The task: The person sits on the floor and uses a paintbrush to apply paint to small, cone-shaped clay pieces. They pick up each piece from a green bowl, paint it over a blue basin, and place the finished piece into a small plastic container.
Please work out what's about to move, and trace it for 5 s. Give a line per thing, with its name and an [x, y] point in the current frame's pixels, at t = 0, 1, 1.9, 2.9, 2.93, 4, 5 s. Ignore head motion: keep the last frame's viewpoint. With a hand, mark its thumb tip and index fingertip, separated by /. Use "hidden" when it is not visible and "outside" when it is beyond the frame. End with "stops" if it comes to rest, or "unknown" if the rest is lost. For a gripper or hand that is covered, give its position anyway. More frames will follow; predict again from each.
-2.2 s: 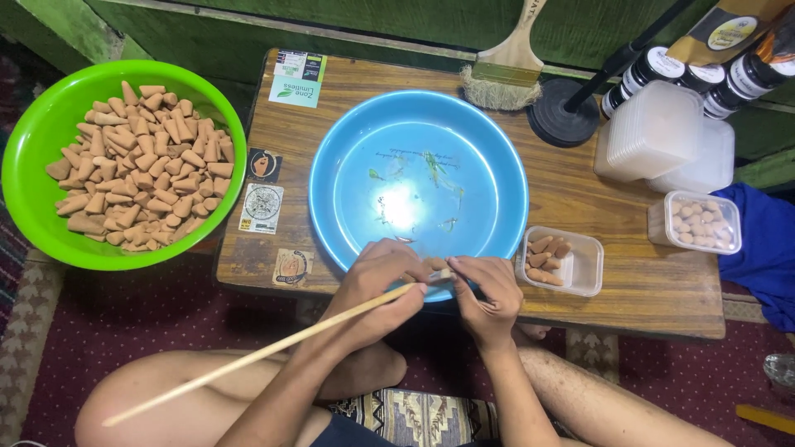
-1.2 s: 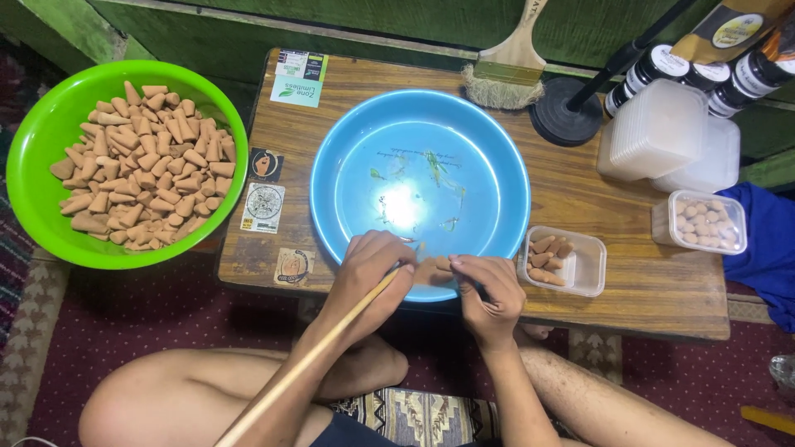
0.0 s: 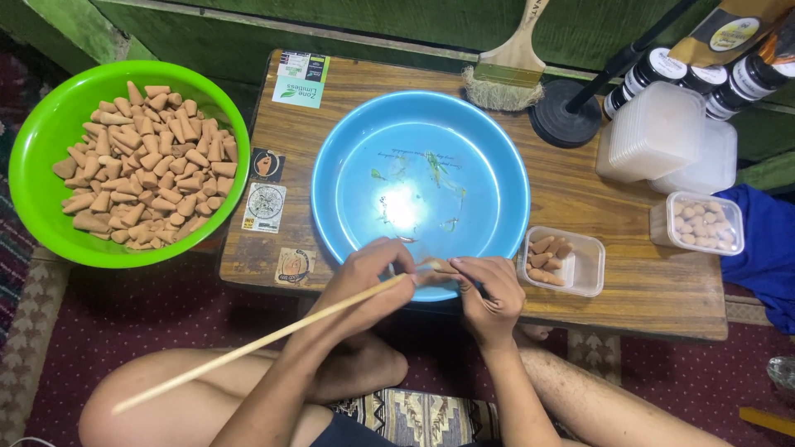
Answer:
long thin wooden paintbrush: [284, 332] [289, 334] [282, 343] [361, 352] [369, 350] [312, 332] [295, 347]
left hand: [414, 280]/[410, 274] [416, 277]/[429, 277] [411, 278]/[422, 285] [430, 271]/[430, 258] [433, 271]/[432, 258] [422, 277]/[416, 283] [405, 270]/[414, 269]

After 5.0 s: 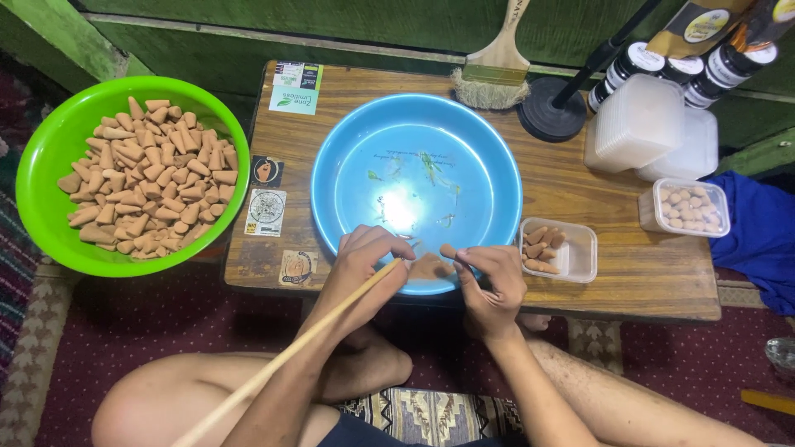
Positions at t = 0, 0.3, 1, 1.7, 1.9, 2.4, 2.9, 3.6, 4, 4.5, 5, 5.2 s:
long thin wooden paintbrush: [302, 341] [253, 319] [257, 314] [275, 321] [281, 297] [273, 314] [290, 322] [286, 326] [291, 331] [265, 328] [296, 323] [309, 333]
small brown clay cone: [448, 252] [441, 262] [455, 262] [441, 247] [446, 241] [436, 239] stops
left hand: [405, 263]/[413, 262] [395, 261]/[403, 257] [426, 261]/[423, 254] [417, 256]/[416, 248] [428, 252]/[427, 251] [412, 252]/[415, 254] [404, 246]/[418, 252] [409, 254]/[420, 258] [405, 248]/[415, 251] [399, 248]/[410, 247] [396, 252]/[398, 244] [411, 259]/[411, 256]
right hand: [455, 257]/[459, 255] [443, 264]/[442, 256] [464, 267]/[458, 248] [450, 241]/[441, 233] [456, 235]/[446, 226] [442, 236]/[438, 227] [441, 236]/[436, 236] [442, 236]/[436, 237] [447, 231]/[437, 228] [447, 233]/[441, 231] [444, 231]/[434, 226] [444, 231]/[433, 226]

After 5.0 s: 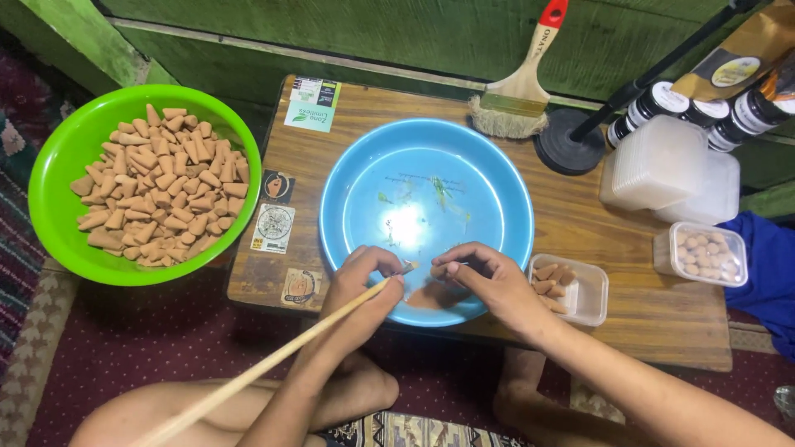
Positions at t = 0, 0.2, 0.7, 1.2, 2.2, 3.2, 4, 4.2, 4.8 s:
long thin wooden paintbrush: [292, 346] [305, 358] [270, 351] [279, 349] [357, 317] [391, 284] stops
small brown clay cone: [440, 271] [437, 271] [443, 273] [453, 264] [454, 268] [522, 276] [596, 288] [586, 289] hidden
left hand: [398, 281]/[401, 272] [413, 289]/[413, 285] [413, 294]/[414, 290] [394, 279]/[401, 275] [384, 260]/[395, 253] [521, 278]/[516, 268] [588, 283]/[582, 286] [575, 287]/[568, 285] [570, 288]/[566, 284]
right hand: [448, 262]/[439, 255] [449, 261]/[438, 254] [454, 262]/[442, 256] [465, 248]/[455, 252] [457, 270]/[448, 247] [517, 287]/[520, 265] [588, 294]/[594, 288] [584, 298]/[588, 294] [573, 305]/[582, 300]

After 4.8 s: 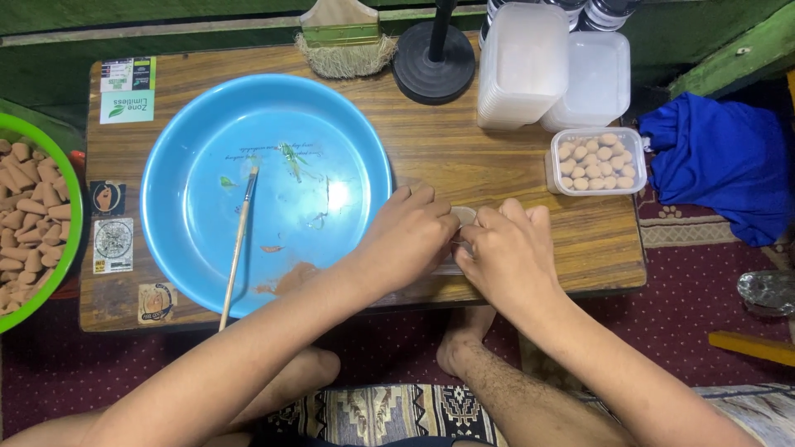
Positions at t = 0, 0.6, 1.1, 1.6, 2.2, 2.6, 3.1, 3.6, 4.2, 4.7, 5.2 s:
small brown clay cone: hidden hidden hidden hidden hidden hidden hidden hidden [20, 240] [221, 237] [374, 263]
left hand: [448, 239]/[444, 236] [433, 242]/[431, 238] [434, 238]/[432, 234] [329, 257]/[314, 263] [160, 275]/[150, 290] [20, 256]/[29, 259] outside/[12, 268] [45, 266]/[35, 252] [28, 243]/[32, 229] [207, 256]/[205, 250] [307, 259]/[317, 251]
right hand: [464, 254]/[471, 247] [459, 252]/[464, 241] [460, 252]/[465, 239] [454, 244]/[458, 236] [235, 275]/[233, 271] [178, 263]/[179, 257] [105, 239]/[99, 220] [100, 229]/[98, 216] [9, 252]/[2, 227] [218, 252]/[215, 222] [379, 275]/[363, 248]

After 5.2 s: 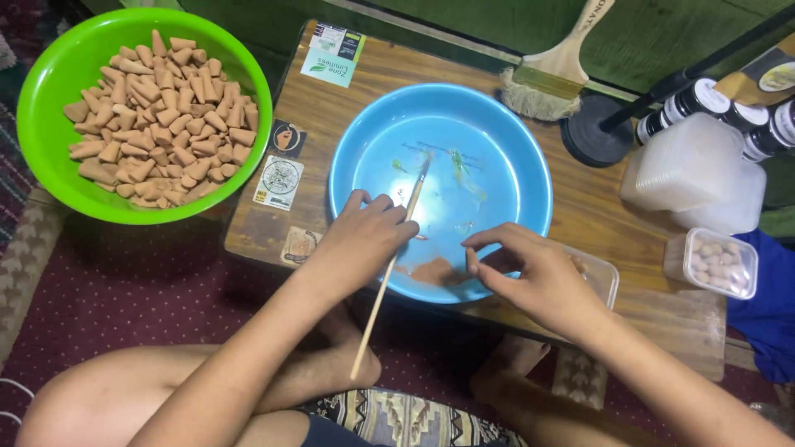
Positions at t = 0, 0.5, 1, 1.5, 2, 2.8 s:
long thin wooden paintbrush: [391, 264] [277, 190] [290, 257] [273, 229] [295, 252] [265, 269]
small brown clay cone: [471, 260] [486, 251] [463, 240] [456, 243] [467, 237] [443, 230]
left hand: [393, 243]/[405, 238] [412, 216]/[408, 212] [403, 246]/[410, 228] [418, 222]/[426, 224] [439, 235]/[436, 232] [405, 232]/[402, 233]
right hand: [474, 270]/[464, 244] [485, 261]/[480, 233] [466, 241]/[455, 220] [461, 243]/[451, 221] [469, 241]/[466, 221] [449, 231]/[441, 215]

